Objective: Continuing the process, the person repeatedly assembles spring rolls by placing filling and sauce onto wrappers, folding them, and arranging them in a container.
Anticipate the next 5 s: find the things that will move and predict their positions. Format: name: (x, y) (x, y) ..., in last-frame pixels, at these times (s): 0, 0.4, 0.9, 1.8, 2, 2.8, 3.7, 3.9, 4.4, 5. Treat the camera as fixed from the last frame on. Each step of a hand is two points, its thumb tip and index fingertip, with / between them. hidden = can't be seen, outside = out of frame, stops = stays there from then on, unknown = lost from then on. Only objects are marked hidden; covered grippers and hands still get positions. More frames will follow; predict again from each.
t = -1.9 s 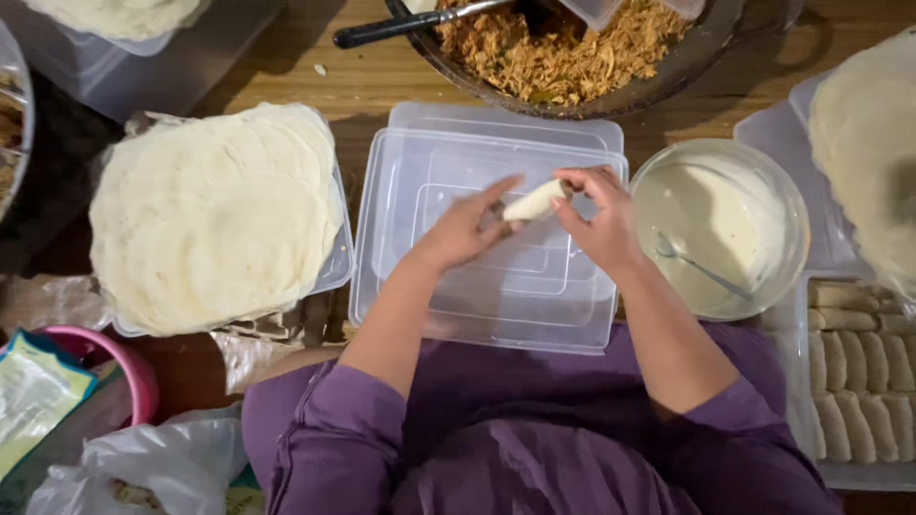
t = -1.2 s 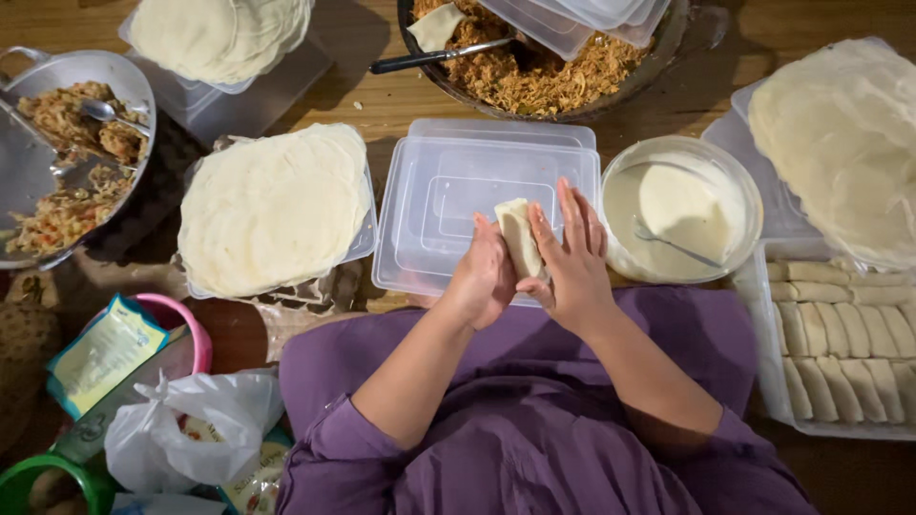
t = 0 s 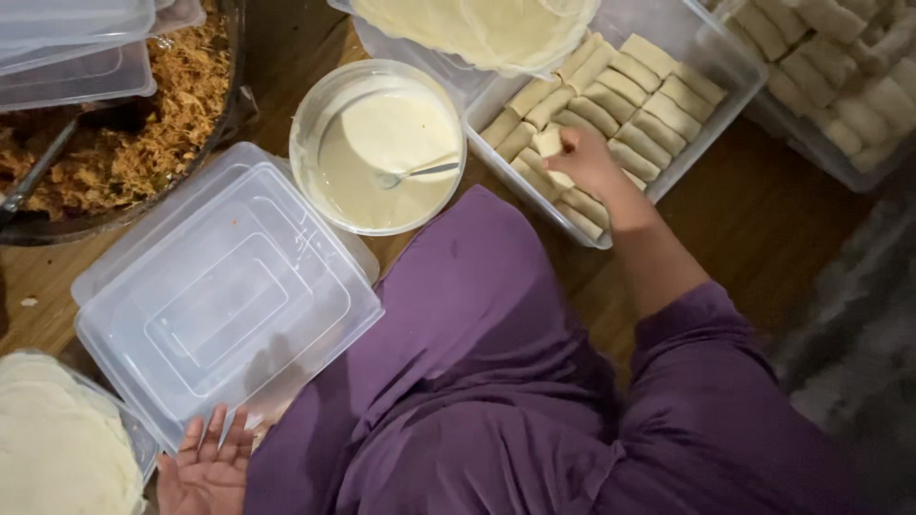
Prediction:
spring roll wrapper: hidden hidden hidden (67, 504) (84, 489) (172, 420) (242, 321) stops
left hand: (161, 458)/(202, 425) (171, 481)/(197, 446) (91, 503)/(99, 501) outside outside outside (238, 406)/(232, 399) (229, 400)/(225, 386) (109, 387)/(91, 382) (91, 392)/(80, 388)
right hand: (543, 163)/(564, 156) (561, 153)/(582, 149) (329, 279)/(312, 260) outside outside (95, 446)/(99, 446) (288, 373)/(280, 368) (298, 395)/(285, 383) (137, 177)/(124, 171) (59, 207)/(62, 194)

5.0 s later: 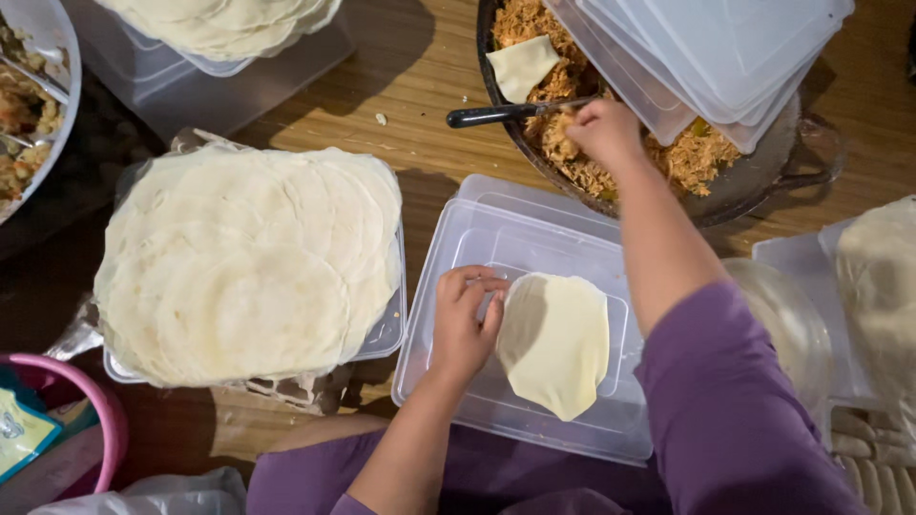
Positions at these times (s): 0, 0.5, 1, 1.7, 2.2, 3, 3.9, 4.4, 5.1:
portion of shredded orange filling: hidden hidden (617, 173) (677, 184) (555, 353) (561, 354) stops
left hand: (499, 295)/(505, 289) (498, 303)/(505, 296) (500, 303)/(506, 296) (504, 304)/(509, 298) (538, 331)/(541, 322) (545, 367)/(559, 359) (553, 362)/(556, 337) (533, 340)/(532, 330) (560, 374)/(559, 361)
right hand: (563, 136)/(571, 131) (575, 188)/(575, 171) (615, 177)/(614, 160) (675, 186)/(686, 165) (572, 352)/(568, 334) (633, 191)/(637, 199) (690, 181)/(693, 180) (676, 243)/(678, 243) (612, 345)/(608, 333)

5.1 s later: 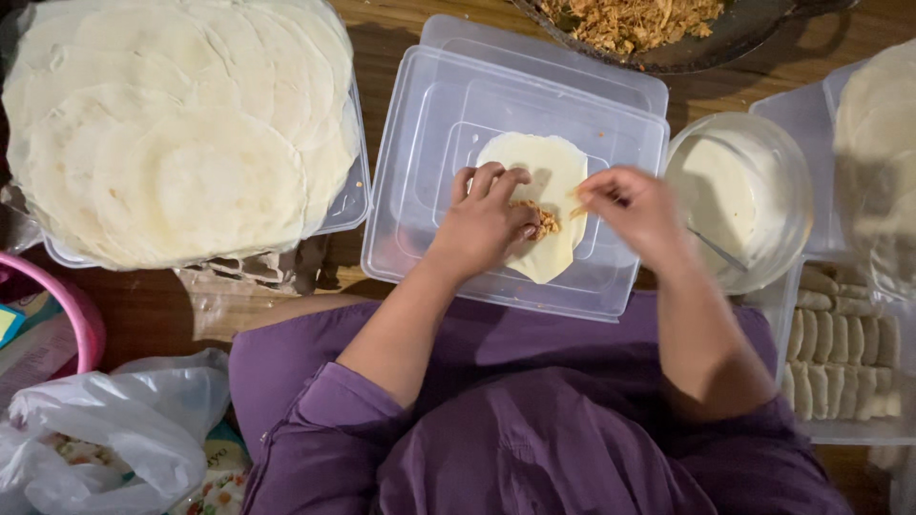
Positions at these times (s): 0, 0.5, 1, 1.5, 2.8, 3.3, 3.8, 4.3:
spring roll wrapper: (538, 200) (538, 200) (538, 200) (538, 200) (538, 200) (535, 198) (534, 181) (533, 185)
small metal spoon: (714, 248) (714, 248) (710, 226) (712, 249) (753, 216) (712, 244) stops
left hand: (530, 235)/(528, 222) (507, 195)/(510, 193) (500, 175)/(507, 173) (497, 172)/(504, 173) (515, 274)/(500, 261) (515, 249)/(509, 243) (503, 196)/(501, 195) (482, 202)/(489, 195)
right hand: (583, 197)/(579, 184) (738, 95)/(735, 93) (709, 240)/(707, 245) (707, 250)/(701, 263) (768, 247)/(756, 239) (551, 278)/(554, 266) (519, 234)/(526, 205) (509, 240)/(506, 219)

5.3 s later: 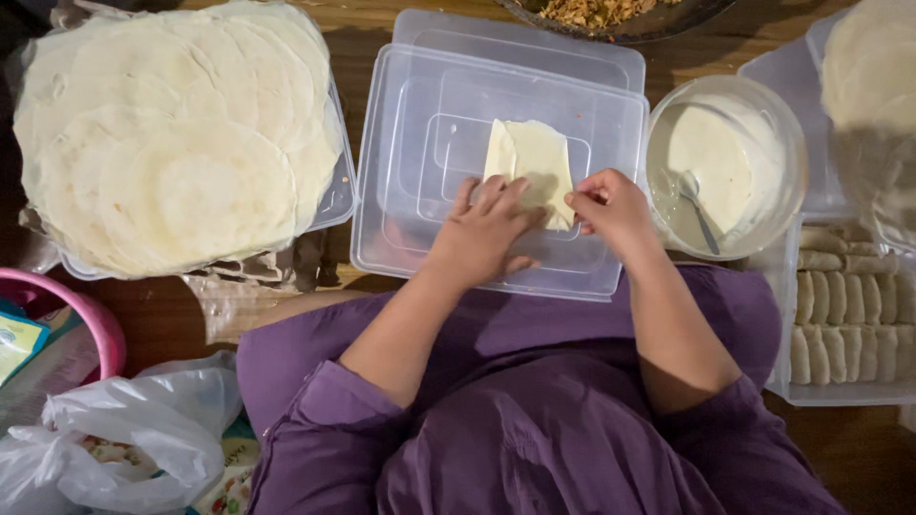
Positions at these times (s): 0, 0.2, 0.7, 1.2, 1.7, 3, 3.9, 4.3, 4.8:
spring roll wrapper: (530, 172) (526, 170) (520, 171) (522, 178) (523, 164) (539, 128) (606, 214) (733, 329) (892, 329)
left hand: (531, 267)/(540, 213) (548, 248)/(538, 204) (499, 216)/(504, 202) (503, 219)/(506, 184) (501, 184)/(492, 170) (514, 124)/(518, 115) (541, 195)/(644, 194) (707, 288)/(785, 309) (717, 374)/(690, 357)
right hand: (570, 198)/(580, 192) (556, 191)/(569, 181) (527, 209)/(531, 193) (527, 228)/(529, 199) (541, 192)/(537, 177) (565, 135)/(557, 126) (595, 363)/(663, 259) (787, 398)/(807, 354) (902, 328)/(907, 336)

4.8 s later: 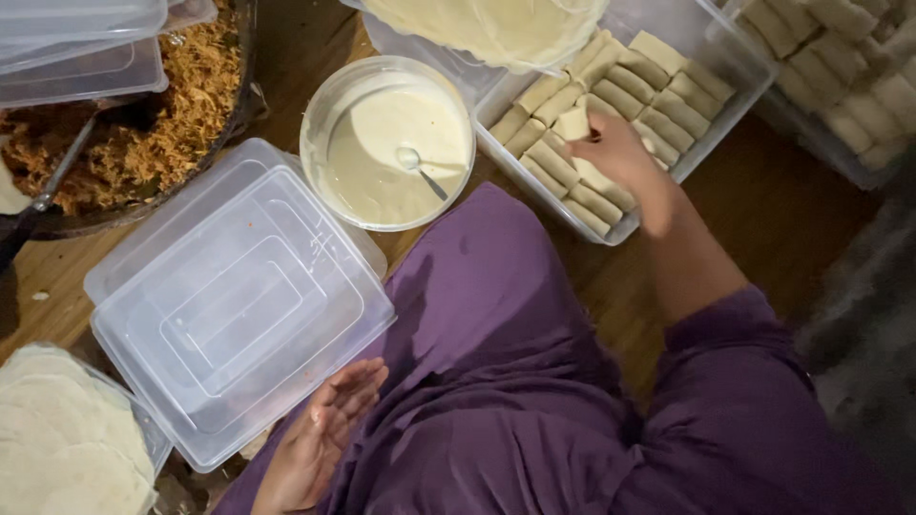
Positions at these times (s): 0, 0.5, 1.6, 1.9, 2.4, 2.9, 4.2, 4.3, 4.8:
spring roll wrapper: hidden hidden hidden hidden (92, 511) (87, 508) (165, 328) (209, 326) (229, 329)
left hand: (317, 405)/(367, 366) (287, 405)/(320, 376) (73, 505)/outside outside outside outside (149, 398)/(150, 405) (202, 389)/(202, 393) (153, 355)/(135, 341)
right hand: (567, 148)/(577, 148) (558, 144)/(574, 124) outside outside outside (40, 512)/outside (216, 333)/(222, 324) (253, 341)/(255, 331) (159, 173)/(154, 165)

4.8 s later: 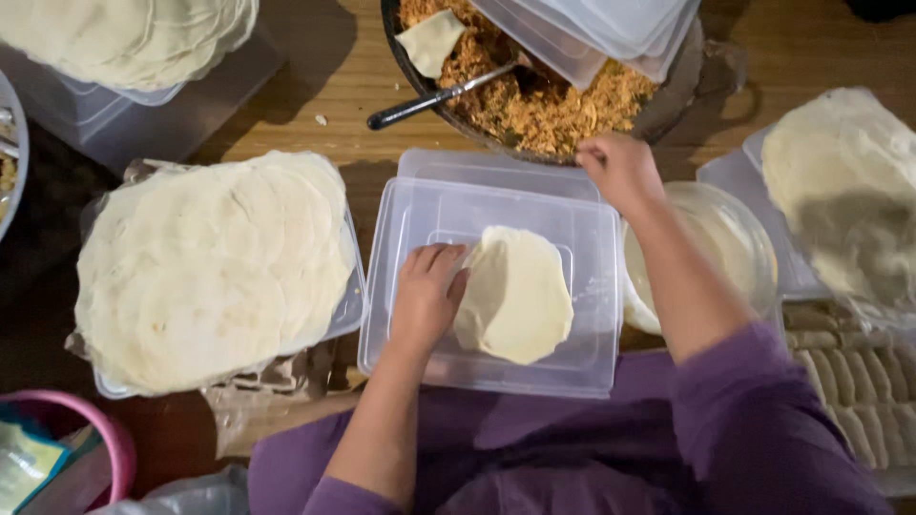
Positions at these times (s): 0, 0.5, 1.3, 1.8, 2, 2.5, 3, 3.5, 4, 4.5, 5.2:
portion of shredded orange filling: hidden (564, 111) (500, 305) (509, 303) (497, 301) stops
left hand: (465, 270)/(465, 249) (449, 259)/(446, 238) (454, 278)/(454, 263) (505, 330)/(502, 288) (497, 311)/(487, 290) (486, 294)/(475, 271) (483, 292)/(474, 275) (473, 306)/(455, 262) (466, 313)/(451, 277) stops
right hand: (580, 157)/(581, 149) (564, 115)/(558, 111) (513, 320)/(498, 299) (522, 296)/(520, 286) (529, 284)/(527, 278) (578, 158)/(556, 151) (525, 190)/(521, 192) (527, 184)/(525, 181) (519, 201)/(518, 202) (553, 138)/(547, 146) (533, 144)/(528, 140)

